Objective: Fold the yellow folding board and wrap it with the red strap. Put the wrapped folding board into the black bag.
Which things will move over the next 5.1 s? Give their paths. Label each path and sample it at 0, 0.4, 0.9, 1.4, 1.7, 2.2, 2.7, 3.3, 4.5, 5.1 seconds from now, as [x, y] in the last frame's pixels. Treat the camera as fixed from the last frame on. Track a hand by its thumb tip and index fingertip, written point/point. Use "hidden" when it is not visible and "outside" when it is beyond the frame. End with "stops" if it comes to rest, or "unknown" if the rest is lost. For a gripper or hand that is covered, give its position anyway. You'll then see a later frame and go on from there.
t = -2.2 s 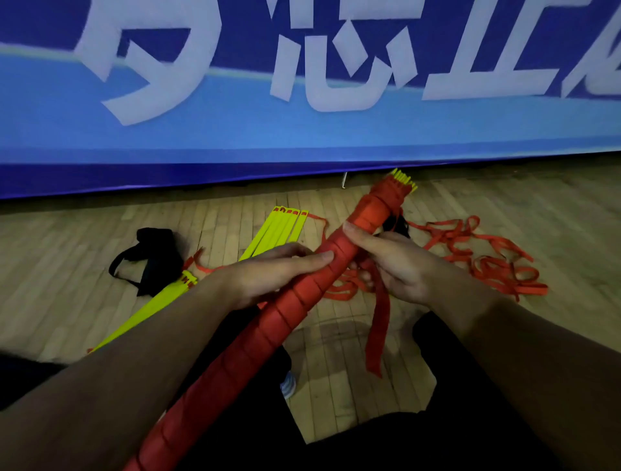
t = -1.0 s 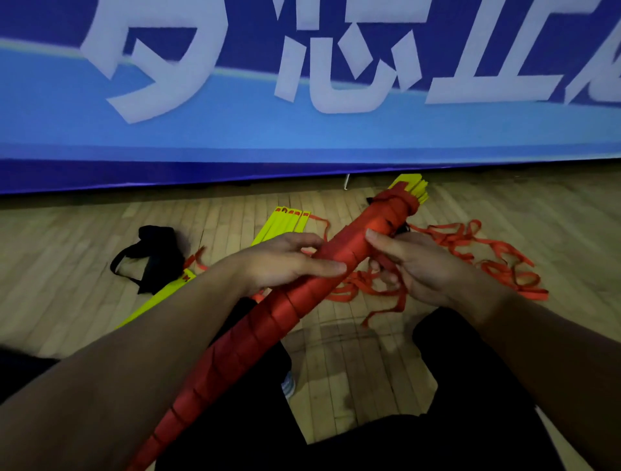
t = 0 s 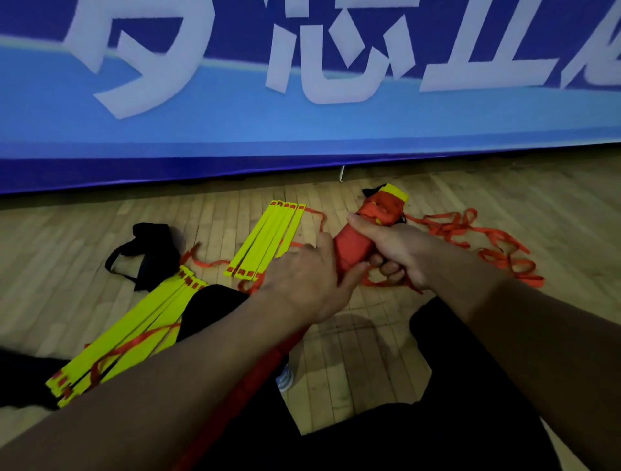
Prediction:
yellow folding board wrapped in red strap: [315, 291] [284, 318] [305, 320] [338, 316] [364, 298] [395, 290] [398, 288] [394, 213] [365, 247] [359, 254]
long black bag: [373, 194] [373, 194] [373, 194] [373, 194] [373, 194] [373, 194] [399, 213] [384, 155] [332, 214] [341, 196]
left hand: [365, 262]/[327, 245] [358, 257]/[343, 265] [363, 276]/[358, 291] [390, 263]/[381, 270] [397, 272]/[372, 253] [386, 262]/[385, 268] [391, 269]/[394, 269] [379, 164]/[383, 150] [317, 213]/[319, 220] [341, 250]/[331, 220]
right hand: [345, 212]/[362, 247] [352, 203]/[362, 247] [351, 223]/[365, 246] [361, 224]/[360, 241] [373, 230]/[375, 241] [400, 249]/[398, 255] [399, 261]/[399, 265] [379, 188]/[379, 183] [350, 215]/[352, 213] [349, 218]/[349, 218]

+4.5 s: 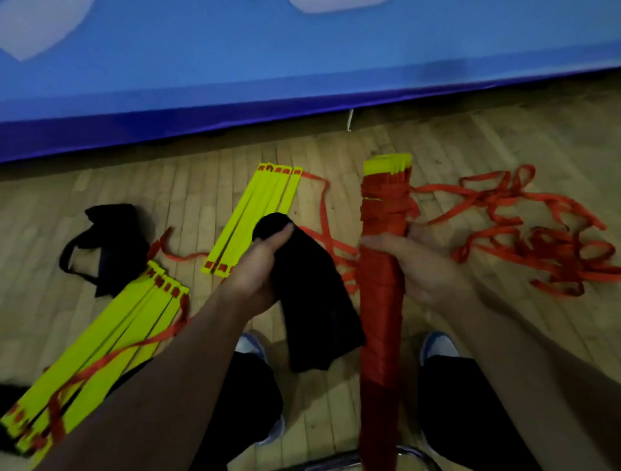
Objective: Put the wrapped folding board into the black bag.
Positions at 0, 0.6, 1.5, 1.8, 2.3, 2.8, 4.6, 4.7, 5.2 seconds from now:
yellow folding board wrapped in red strap: [381, 311] [370, 314] [373, 319] [382, 318] [382, 311] [372, 334] [352, 243] [285, 144] outside
long black bag: [312, 296] [330, 271] [326, 265] [319, 258] [316, 265] [307, 282] [296, 232] [285, 251] outside
left hand: [299, 233]/[305, 236] [341, 295]/[326, 233] [330, 250]/[335, 247] [281, 207]/[294, 222] [297, 225]/[301, 230] [305, 216]/[317, 229] [280, 199]/[286, 222] [254, 176]/[243, 196] outside
right hand: [355, 245]/[360, 242] [354, 244]/[355, 241] [347, 266]/[344, 262] [356, 264]/[354, 258] [357, 268]/[354, 260] [326, 314]/[337, 266] [319, 252]/[311, 269] [319, 213]/[303, 234] outside

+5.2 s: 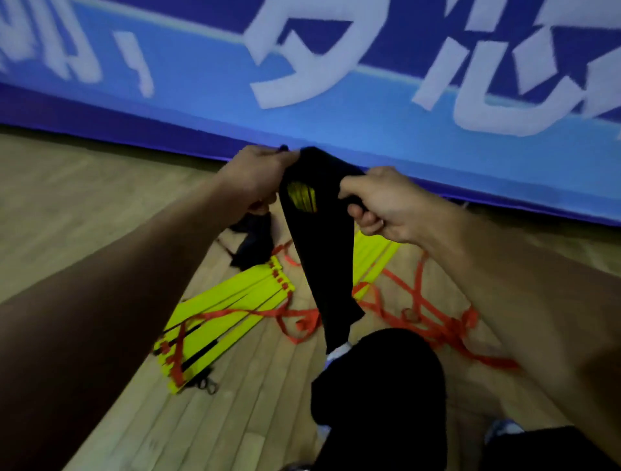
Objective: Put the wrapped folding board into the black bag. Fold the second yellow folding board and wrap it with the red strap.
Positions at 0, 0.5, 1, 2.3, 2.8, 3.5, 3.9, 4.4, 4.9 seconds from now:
long black bag: [325, 243] [150, 395] [205, 377] hidden hidden hidden hidden hidden hidden
yellow folding board with long red strap: [372, 257] [372, 257] [372, 257] [365, 260] [365, 260] [418, 233] [407, 262] [400, 274] [393, 280]
left hand: [299, 151]/[291, 173] [86, 389]/[73, 402] [260, 265]/[262, 267] [338, 283]/[330, 279] [356, 264]/[348, 268] [404, 272]/[387, 262] [420, 274]/[416, 282] [410, 265]/[407, 278] [405, 265]/[405, 281]
right hand: [339, 194]/[354, 192] [151, 353]/[147, 354] [292, 262]/[289, 263] [359, 287]/[368, 294] [355, 272]/[355, 276] [404, 268]/[399, 260] [422, 241]/[403, 267] [405, 270]/[407, 284] [403, 268]/[396, 286]

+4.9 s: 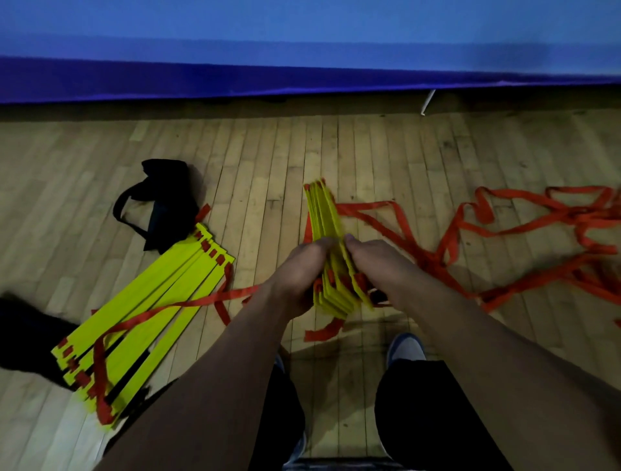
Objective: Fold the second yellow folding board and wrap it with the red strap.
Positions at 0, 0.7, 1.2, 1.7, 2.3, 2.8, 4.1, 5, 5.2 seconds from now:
yellow folding board with long red strap: [332, 253] [353, 236] [320, 226] [320, 217] [309, 214] [285, 209] [290, 264] hidden hidden
left hand: [341, 236]/[347, 255] [345, 261]/[343, 197] [345, 235]/[323, 200] [340, 222]/[306, 161] [322, 217]/[309, 172] [311, 218]/[294, 171] outside unknown
right hand: [343, 234]/[338, 259] [353, 229]/[344, 239] [313, 216]/[316, 231] [325, 218]/[323, 193] [322, 217]/[324, 221] [332, 217]/[324, 204] [291, 306]/[297, 280] [275, 348]/[316, 315] [218, 381]/[268, 290]

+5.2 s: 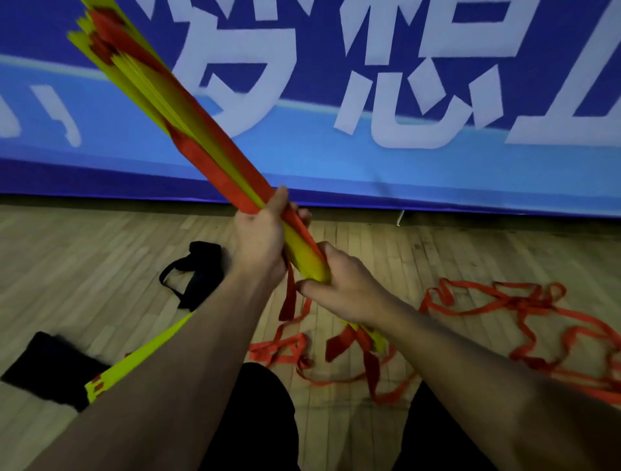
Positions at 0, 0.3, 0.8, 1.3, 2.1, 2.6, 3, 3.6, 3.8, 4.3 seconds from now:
yellow folding board with long red strap: [238, 180] [238, 190] [256, 190] [234, 198] [219, 179] [200, 187] [225, 191] [244, 282] [248, 290] [227, 305]
left hand: [288, 192]/[286, 200] [301, 187]/[289, 194] [280, 162]/[301, 184] [278, 193]/[274, 198] [278, 175]/[270, 186] [254, 178]/[248, 192] [270, 174]/[266, 187] [320, 289]/[317, 263] [335, 295]/[332, 262] [324, 278]/[317, 263]
right hand: [290, 281]/[304, 263] [276, 281]/[299, 235] [317, 250]/[315, 255] [305, 268]/[318, 270] [301, 240]/[302, 251] [307, 278]/[316, 293] [281, 282]/[294, 240] [326, 299]/[332, 266] [323, 307]/[329, 285] [321, 276]/[339, 268]

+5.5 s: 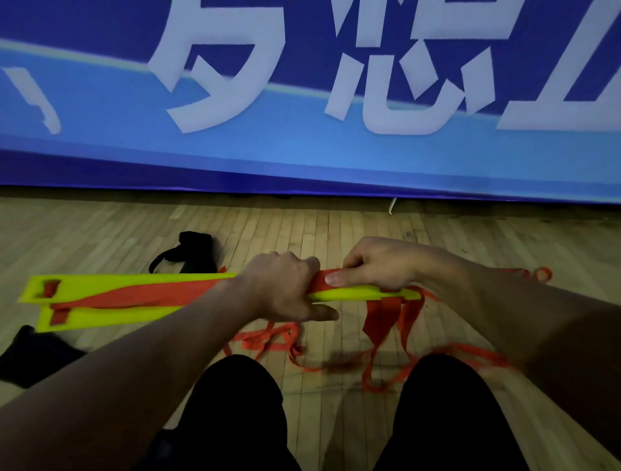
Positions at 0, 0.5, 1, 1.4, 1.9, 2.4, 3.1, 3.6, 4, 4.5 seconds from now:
yellow folding board with long red strap: [223, 296] [221, 330] [233, 309] [187, 297] [251, 267] [228, 280] [210, 328] [286, 313] [331, 299] [303, 307]
left hand: [336, 308]/[314, 279] [340, 306]/[323, 319] [330, 276]/[316, 290] [313, 263]/[293, 267] [335, 284]/[322, 272] [329, 241]/[308, 238] [347, 279]/[333, 250] [343, 287]/[344, 284] [370, 289]/[358, 245] [354, 259]/[347, 273]
right hand: [321, 277]/[338, 285] [331, 276]/[340, 299] [361, 246]/[367, 256] [339, 266]/[344, 285] [351, 243]/[346, 253] [352, 199]/[330, 250] [339, 255]/[339, 263] [346, 254]/[351, 264] [354, 244]/[367, 251] [355, 246]/[366, 269]

